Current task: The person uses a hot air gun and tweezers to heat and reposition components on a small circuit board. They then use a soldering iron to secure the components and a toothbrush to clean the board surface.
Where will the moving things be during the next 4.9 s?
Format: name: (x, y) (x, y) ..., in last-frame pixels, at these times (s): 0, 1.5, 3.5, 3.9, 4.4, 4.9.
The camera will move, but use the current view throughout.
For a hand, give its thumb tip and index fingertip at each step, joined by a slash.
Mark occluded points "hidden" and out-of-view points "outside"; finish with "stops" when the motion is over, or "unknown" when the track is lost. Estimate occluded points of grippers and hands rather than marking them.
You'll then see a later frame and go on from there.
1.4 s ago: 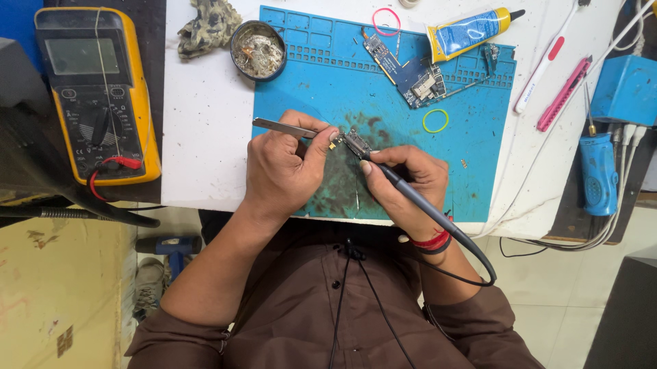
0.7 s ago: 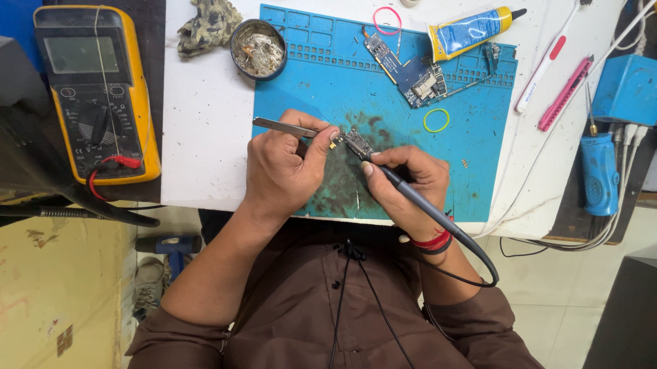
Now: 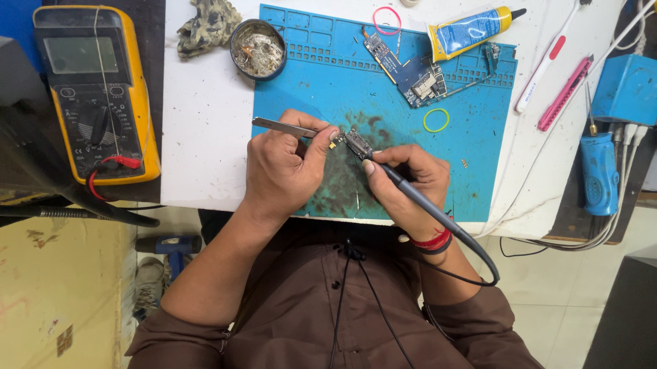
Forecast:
metal tweezers: (294, 130) (294, 130) (272, 208) (256, 127) (240, 140) (240, 140)
red and white toothbrush: (551, 55) (551, 55) (551, 55) (576, 48) (473, 114) (366, 170)
left hand: (333, 128)/(324, 132) (334, 128)/(325, 131) (300, 221)/(284, 198) (277, 149)/(246, 127) (354, 200)/(339, 170) (333, 185)/(334, 151)
right hand: (370, 163)/(377, 157) (367, 163)/(373, 156) (169, 11)/outside (558, 48)/(587, 29) (477, 116)/(482, 93) (390, 201)/(371, 169)

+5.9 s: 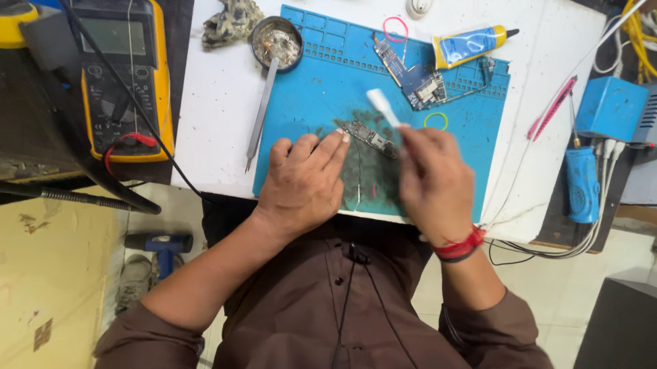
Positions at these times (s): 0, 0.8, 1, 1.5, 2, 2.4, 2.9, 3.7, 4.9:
metal tweezers: (262, 113) (262, 113) (264, 115) (421, 189) (426, 191) (433, 157) (435, 153) (590, 134) (425, 156)
red and white toothbrush: (396, 125) (488, 126) (496, 131) (496, 131) (496, 131) (496, 131) (496, 131) (496, 131) (265, 122)
left hand: (337, 172)/(344, 134) (270, 144)/(217, 95) (262, 142)/(231, 101) (351, 206)/(376, 178) (369, 204)/(376, 189) (349, 157)/(343, 129) (350, 156)/(346, 118) (348, 158)/(346, 132) (316, 123)/(312, 113)
right hand: (406, 151)/(405, 130) (461, 152)/(478, 143) (419, 169)/(430, 156) (405, 189)/(391, 189) (410, 184)/(397, 184) (406, 155)/(416, 135) (411, 144)/(423, 129) (564, 132)/(570, 119) (409, 145)/(415, 124)

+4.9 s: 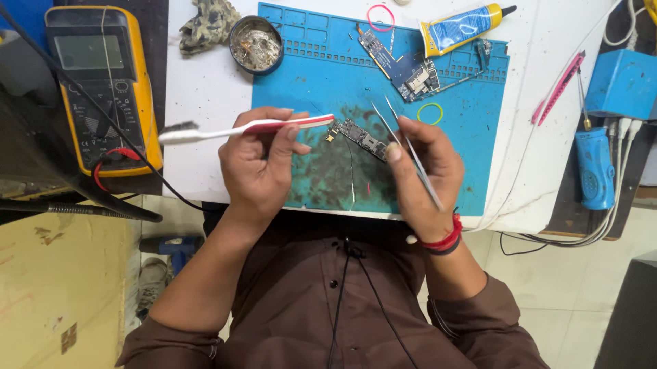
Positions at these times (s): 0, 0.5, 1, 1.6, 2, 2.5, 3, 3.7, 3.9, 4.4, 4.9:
metal tweezers: (413, 156) (393, 161) stops
red and white toothbrush: (248, 128) (265, 128) stops
left hand: (296, 129)/(291, 119) (310, 123)/(299, 121) stops
right hand: (396, 145)/(402, 122) (367, 145)/(374, 137) stops

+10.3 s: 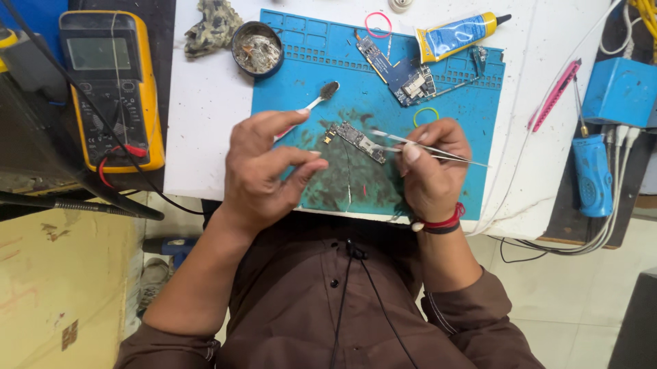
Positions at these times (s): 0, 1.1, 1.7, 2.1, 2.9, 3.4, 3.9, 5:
metal tweezers: (431, 152) (409, 158) (384, 166) (381, 163) (418, 144) (395, 165) (387, 165) (375, 212)
red and white toothbrush: (287, 125) (291, 123) (240, 165) (238, 164) (182, 127) (232, 106) stops
round black flux tin: (257, 50) (306, 83) (327, 118) (326, 118) (258, 65) (269, 87) stops
dirty crumpled rag: (211, 30) (290, 46) (311, 86) (311, 86) (239, 35) (259, 63) stops
left hand: (329, 168)/(313, 160) (320, 118)/(286, 55) (339, 143)/(312, 91) (343, 143)/(312, 92) (282, 98)/(226, 41) (331, 151)/(324, 137) (332, 149)/(326, 141) (342, 179)/(350, 161)
right hand: (400, 153)/(415, 148) (383, 150)/(397, 134) (356, 154)/(360, 142) (356, 152)/(361, 142) (399, 140)/(404, 126) (382, 160)/(381, 146) (371, 161)/(372, 146) (344, 190)/(358, 179)

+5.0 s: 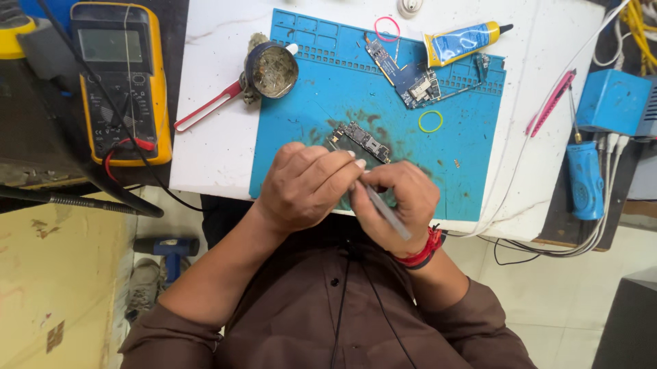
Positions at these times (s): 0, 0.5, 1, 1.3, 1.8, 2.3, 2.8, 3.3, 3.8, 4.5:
black soldering iron: hidden hidden hidden (438, 135) (413, 189) (410, 190) stops
metal tweezers: (382, 207) (175, 280) outside (298, 144) (305, 130) stops
left hand: (349, 174)/(358, 156) (240, 227)/(214, 214) (155, 309)/(115, 295) (327, 155)/(317, 141) (338, 132)/(329, 131) stops
right hand: (351, 186)/(366, 174) (230, 18)/(246, 0) unknown

